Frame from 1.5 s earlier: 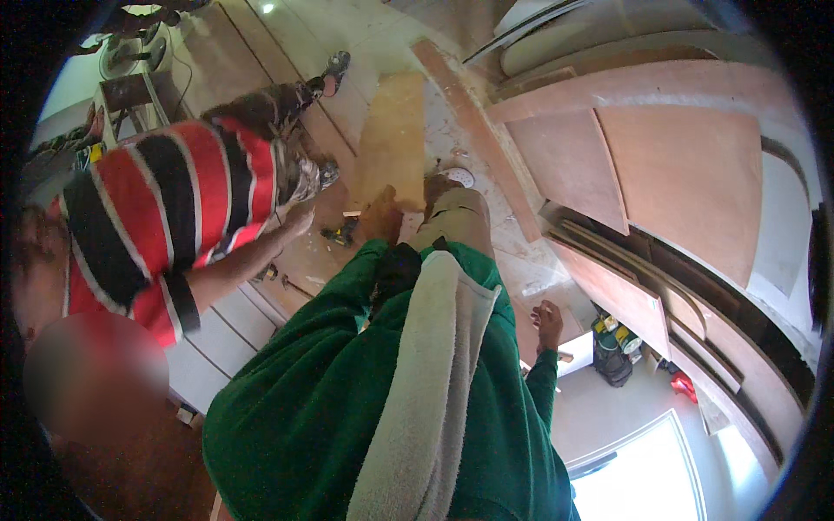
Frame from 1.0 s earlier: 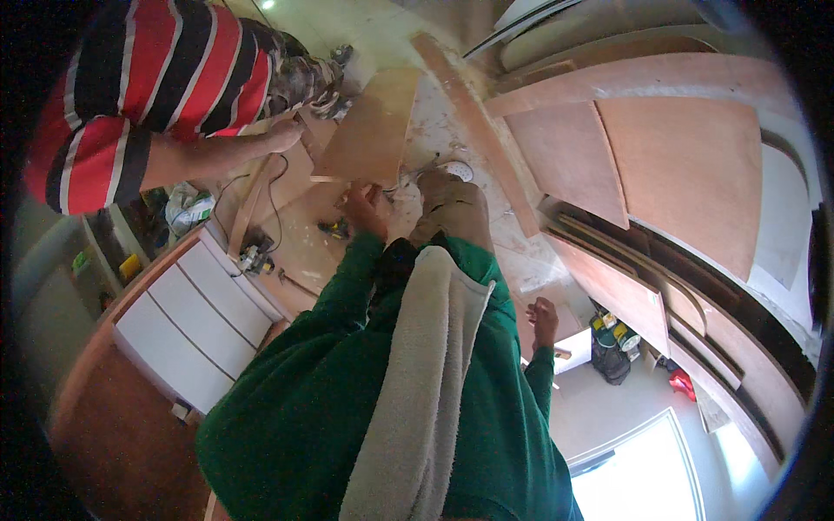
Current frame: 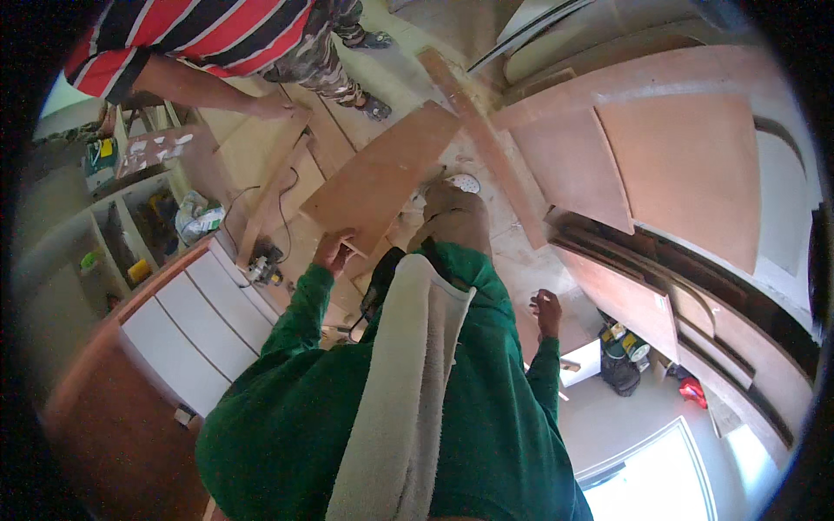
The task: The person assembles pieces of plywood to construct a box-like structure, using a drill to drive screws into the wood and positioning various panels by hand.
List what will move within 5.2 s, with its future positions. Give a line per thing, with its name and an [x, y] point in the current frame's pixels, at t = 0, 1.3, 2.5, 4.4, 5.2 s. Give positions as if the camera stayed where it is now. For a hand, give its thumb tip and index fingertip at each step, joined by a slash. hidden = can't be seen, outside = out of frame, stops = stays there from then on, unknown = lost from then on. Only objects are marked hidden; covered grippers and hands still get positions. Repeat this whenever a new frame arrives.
long plywood board with white paint stains: [382, 176] [517, 333] [447, 421] [417, 385] [420, 384]
left hand: [352, 233]/[351, 224] [552, 220]/[557, 208] [454, 415]/[452, 426] [457, 384]/[464, 369] [458, 383]/[464, 369]
right hand: [539, 292]/[539, 289] [496, 353]/[495, 347] [427, 405]/[431, 403] [396, 379]/[391, 379] [398, 381]/[392, 380]

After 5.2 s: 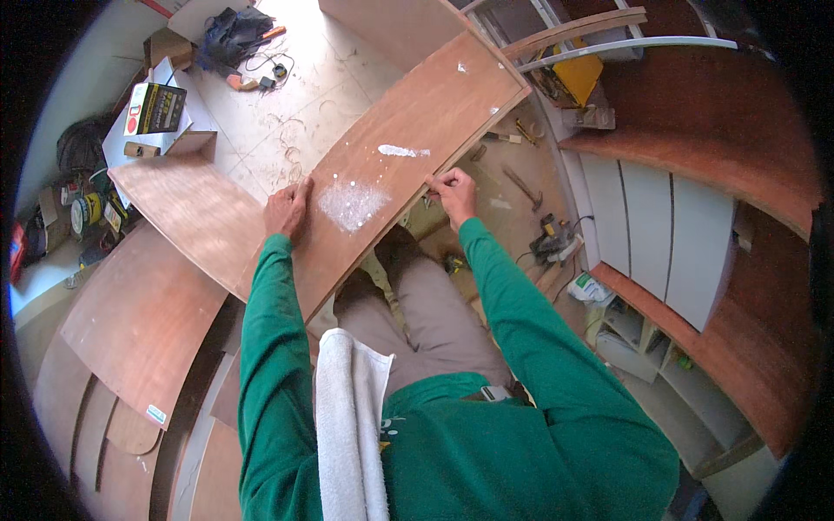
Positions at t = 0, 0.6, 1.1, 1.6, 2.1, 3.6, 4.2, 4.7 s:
long plywood board with white paint stains: [384, 163] [382, 167] [374, 169] [379, 171] [373, 187] [372, 181] [369, 193] [363, 224]
left hand: [308, 179]/[301, 197] [305, 179]/[300, 194] [298, 185]/[292, 204] [301, 184]/[298, 199] [306, 181]/[298, 205] [304, 184]/[299, 204] [300, 194]/[296, 215] [288, 238]/[286, 258]
right hand: [427, 177]/[439, 181] [431, 176]/[441, 182] [507, 79]/[506, 77] [519, 82]/[514, 80] [528, 84]/[523, 76] [536, 78]/[535, 75] [533, 89]/[530, 83] [523, 111]/[522, 103]

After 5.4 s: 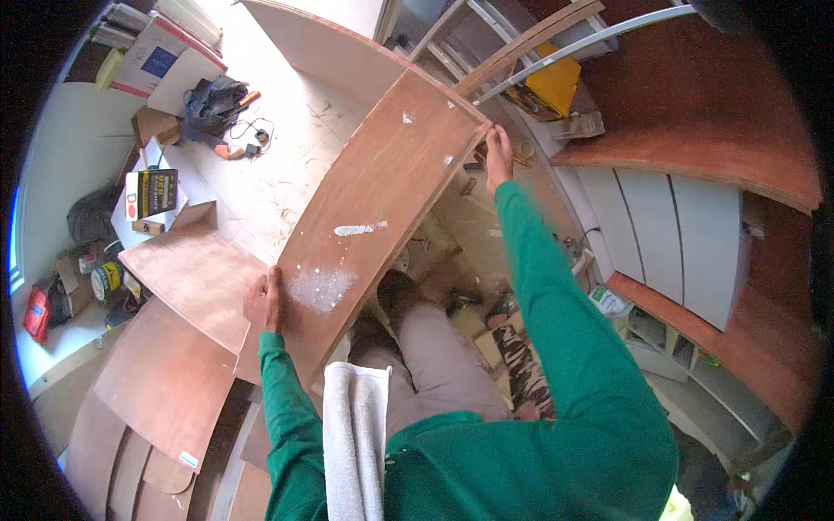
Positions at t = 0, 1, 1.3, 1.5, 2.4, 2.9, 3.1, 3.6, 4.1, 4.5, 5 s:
long plywood board with white paint stains: [349, 237] [320, 236] [359, 191] [380, 165] [382, 173] [378, 171] [382, 169] [377, 179] [383, 185] [379, 182] [366, 195]
left hand: [275, 269]/[273, 286] [281, 300]/[288, 313] [290, 231]/[292, 254] [309, 185]/[301, 209] [309, 194]/[305, 214] [309, 202]/[306, 218] [313, 199]/[310, 215] [322, 193]/[313, 211] [333, 179]/[320, 191] [330, 177]/[320, 188] [329, 182]/[316, 199]
right hand: [489, 131]/[493, 127] [356, 240]/[352, 231] [393, 193]/[393, 199] [413, 170]/[416, 184] [467, 121]/[483, 117] [462, 115]/[477, 109] [464, 115]/[479, 110] [473, 115]/[483, 108] [490, 96]/[490, 93] [496, 90]/[495, 82] [481, 83]/[486, 76]

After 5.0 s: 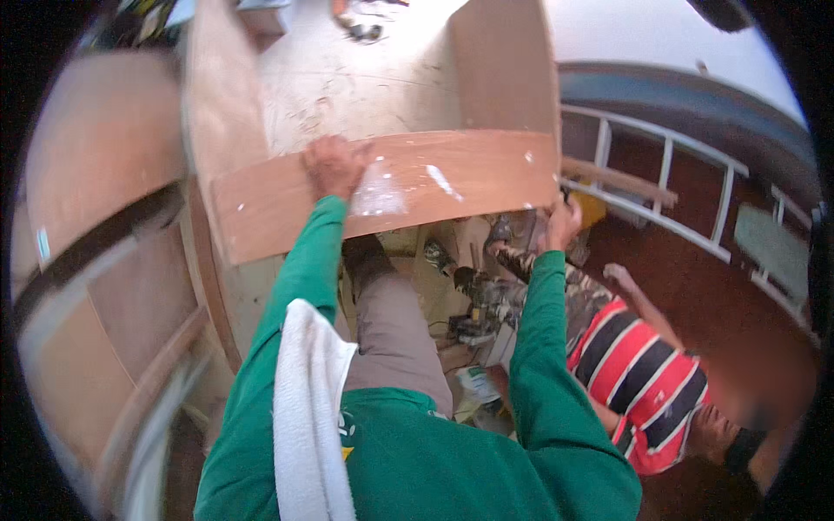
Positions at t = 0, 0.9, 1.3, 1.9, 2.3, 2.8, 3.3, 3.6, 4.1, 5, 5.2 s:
long plywood board with white paint stains: [397, 186] [391, 178] [399, 177] [395, 167] [393, 163] [402, 168] [396, 178] [419, 188] [393, 182] [329, 205] [323, 213]
small pencil: hidden hidden [560, 218] [559, 211] [573, 215] [566, 209] [564, 214] [587, 210] [248, 231] [231, 247] [226, 248]
left hand: [380, 142]/[352, 143] [346, 136]/[320, 149] [349, 138]/[325, 155] [351, 135]/[329, 156] [347, 134]/[324, 155] [356, 135]/[335, 157] [343, 143]/[322, 146] [363, 139]/[339, 147] [360, 142]/[341, 147] [251, 216]/[248, 227] [252, 212]/[249, 224]
right hand: [570, 201]/[576, 198] [573, 290]/[579, 282] [554, 218]/[561, 212] [552, 210]/[557, 207] [569, 219]/[565, 215] [566, 220]/[564, 208] [568, 224]/[568, 212] [590, 218]/[586, 208] [258, 223]/[253, 216] [234, 245]/[229, 244] [231, 243]/[228, 247]

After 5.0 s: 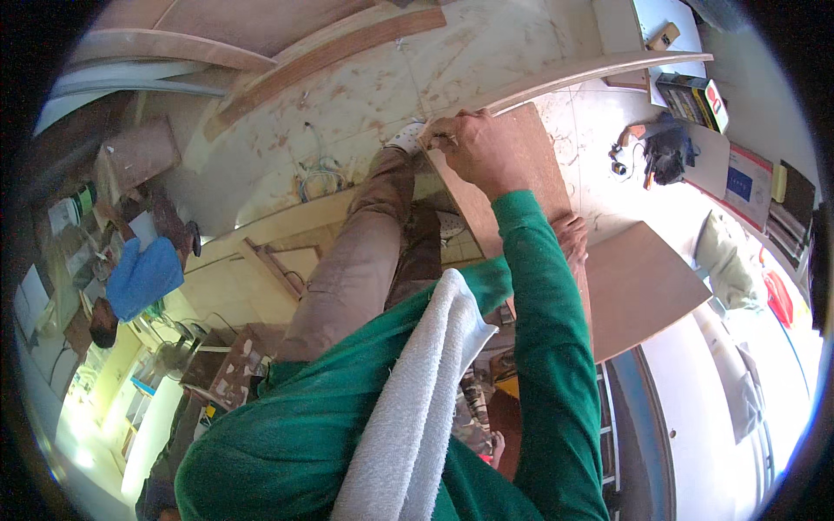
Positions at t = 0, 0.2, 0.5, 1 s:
long plywood board with white paint stains: [502, 224] [491, 220] [513, 222] [515, 277]
small pencil: [439, 134] [440, 130] [498, 127] [640, 443]
left hand: [457, 129]/[437, 124] [464, 132]/[443, 127] [522, 173]/[502, 159] [551, 348]/[553, 319]
right hand: [446, 139]/[442, 131] [450, 138]/[441, 132] [500, 139]/[504, 128] [647, 451]/[658, 438]

